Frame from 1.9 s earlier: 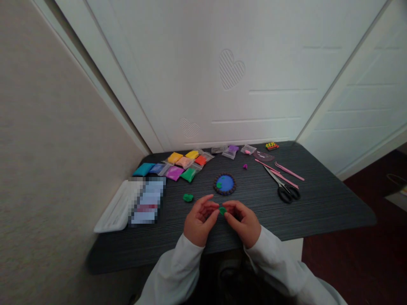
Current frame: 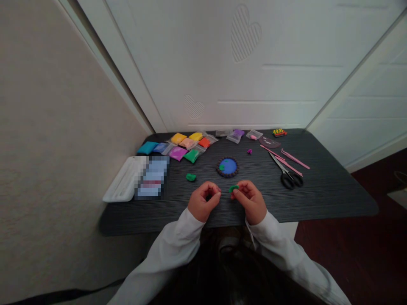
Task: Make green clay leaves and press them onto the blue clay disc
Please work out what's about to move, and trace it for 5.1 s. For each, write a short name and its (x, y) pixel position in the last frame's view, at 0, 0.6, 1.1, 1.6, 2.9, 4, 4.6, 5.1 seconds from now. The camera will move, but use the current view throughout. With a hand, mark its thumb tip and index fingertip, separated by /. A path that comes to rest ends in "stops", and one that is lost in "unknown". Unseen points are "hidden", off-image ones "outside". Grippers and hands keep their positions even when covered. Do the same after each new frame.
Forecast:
left hand: (220, 193)/(217, 195) (220, 196)/(217, 198) (219, 196)/(217, 198) (220, 196)/(217, 198) (222, 192)/(220, 182) stops
right hand: (234, 190)/(237, 189) (234, 191)/(237, 189) (234, 191)/(237, 189) (233, 191)/(237, 189) (230, 196)/(229, 192) (232, 194)/(233, 191) stops

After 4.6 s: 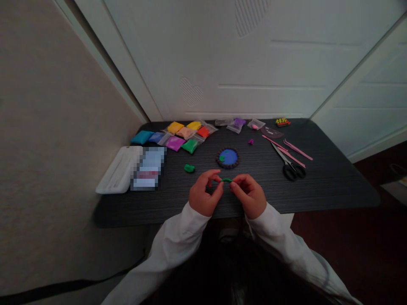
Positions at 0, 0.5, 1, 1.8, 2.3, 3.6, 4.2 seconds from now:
green clay leaf: (226, 180) (226, 181) (226, 181) (225, 180) (226, 182) (229, 159) (230, 160)
left hand: (221, 185)/(219, 171) (221, 185)/(218, 172) (222, 185)/(219, 170) (222, 185)/(219, 169) (225, 185)/(222, 173) (224, 166)/(230, 154) (223, 166)/(226, 159)
right hand: (232, 185)/(233, 183) (231, 186)/(232, 184) (231, 186)/(231, 184) (230, 186)/(231, 185) (229, 188)/(227, 179) (235, 165)/(230, 156) (233, 166)/(229, 157)

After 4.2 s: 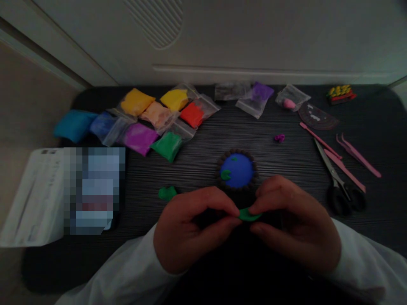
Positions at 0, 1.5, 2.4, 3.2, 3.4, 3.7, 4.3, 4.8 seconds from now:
green clay leaf: (249, 215) (244, 216) (250, 224) (250, 225) (250, 225) (250, 224) (250, 228) (247, 229)
left hand: (232, 224)/(242, 219) (233, 224)/(241, 220) (240, 230)/(246, 226) (240, 230)/(248, 226) (239, 229)/(248, 226) (240, 229)/(249, 227) (242, 235)/(249, 229) (243, 235)/(248, 230)
right hand: (256, 230)/(250, 216) (258, 228)/(256, 217) (259, 234)/(258, 221) (256, 234)/(253, 227) (256, 232)/(253, 227) (255, 232)/(251, 226) (257, 233)/(252, 229) (258, 236)/(253, 232)

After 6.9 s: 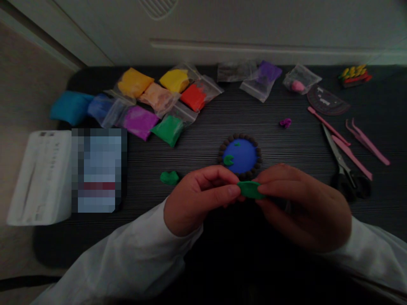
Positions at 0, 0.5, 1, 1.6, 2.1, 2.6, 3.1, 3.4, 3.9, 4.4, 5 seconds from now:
green clay leaf: (249, 189) (249, 191) (254, 194) (253, 195) (252, 195) (255, 196) (254, 194) (253, 193) (254, 193) (251, 193) (243, 171)
left hand: (243, 190)/(240, 189) (242, 198)/(244, 182) (239, 208)/(255, 196) (239, 209)/(262, 205) (239, 207)/(253, 198) (237, 207)/(254, 203) (235, 204)/(244, 180) (236, 202)/(247, 191) (238, 202)/(255, 201) (237, 200)/(251, 195) (230, 179)/(238, 175)
right hand: (265, 206)/(253, 192) (263, 208)/(254, 198) (263, 207)/(252, 194) (264, 210)/(257, 202) (264, 208)/(257, 199) (268, 205)/(259, 194) (267, 205)/(261, 191) (267, 204)/(260, 191) (265, 202)/(256, 191) (265, 202)/(253, 193) (259, 176)/(253, 164)

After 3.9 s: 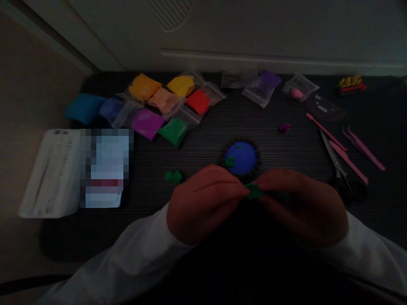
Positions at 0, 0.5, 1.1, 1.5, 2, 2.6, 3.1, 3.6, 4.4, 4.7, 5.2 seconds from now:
green clay leaf: (254, 191) (251, 191) (244, 172) (247, 145) (245, 141) (241, 142) stops
left hand: (238, 200)/(255, 198) (238, 198)/(251, 193) (231, 179)/(239, 174) (221, 170)/(223, 155) (213, 169)/(217, 155) (218, 171)/(222, 161) (215, 170)/(220, 161) (239, 175)/(232, 145) (238, 164)/(233, 141) (238, 164)/(234, 143) (238, 166)/(237, 145)
right hand: (264, 200)/(255, 189) (264, 200)/(253, 190) (259, 177)/(253, 165) (257, 149)/(255, 149) (254, 142)/(253, 142) (248, 143)/(251, 142) (258, 142)/(257, 136) (252, 143)/(250, 141) (249, 141)/(246, 139) stops

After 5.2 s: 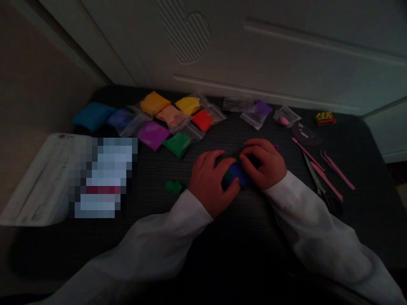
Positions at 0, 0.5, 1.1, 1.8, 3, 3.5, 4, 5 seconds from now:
small green clay lump: (174, 186) (174, 186) (174, 186) (174, 186) (174, 186) (174, 186) (174, 185) (203, 138)
left hand: (235, 180)/(235, 161) (235, 179)/(233, 160) (237, 182)/(238, 161) (226, 171)/(226, 154) (231, 172)/(233, 164) (216, 165)/(222, 152) (180, 191)/(180, 172) (207, 139)/(206, 128)
right hand: (244, 159)/(241, 156) (260, 154)/(253, 150) (253, 159)/(247, 155) (254, 158)/(247, 154) (252, 159)/(246, 155) (256, 156)/(251, 152) (257, 155)/(251, 152) (262, 148)/(258, 146)

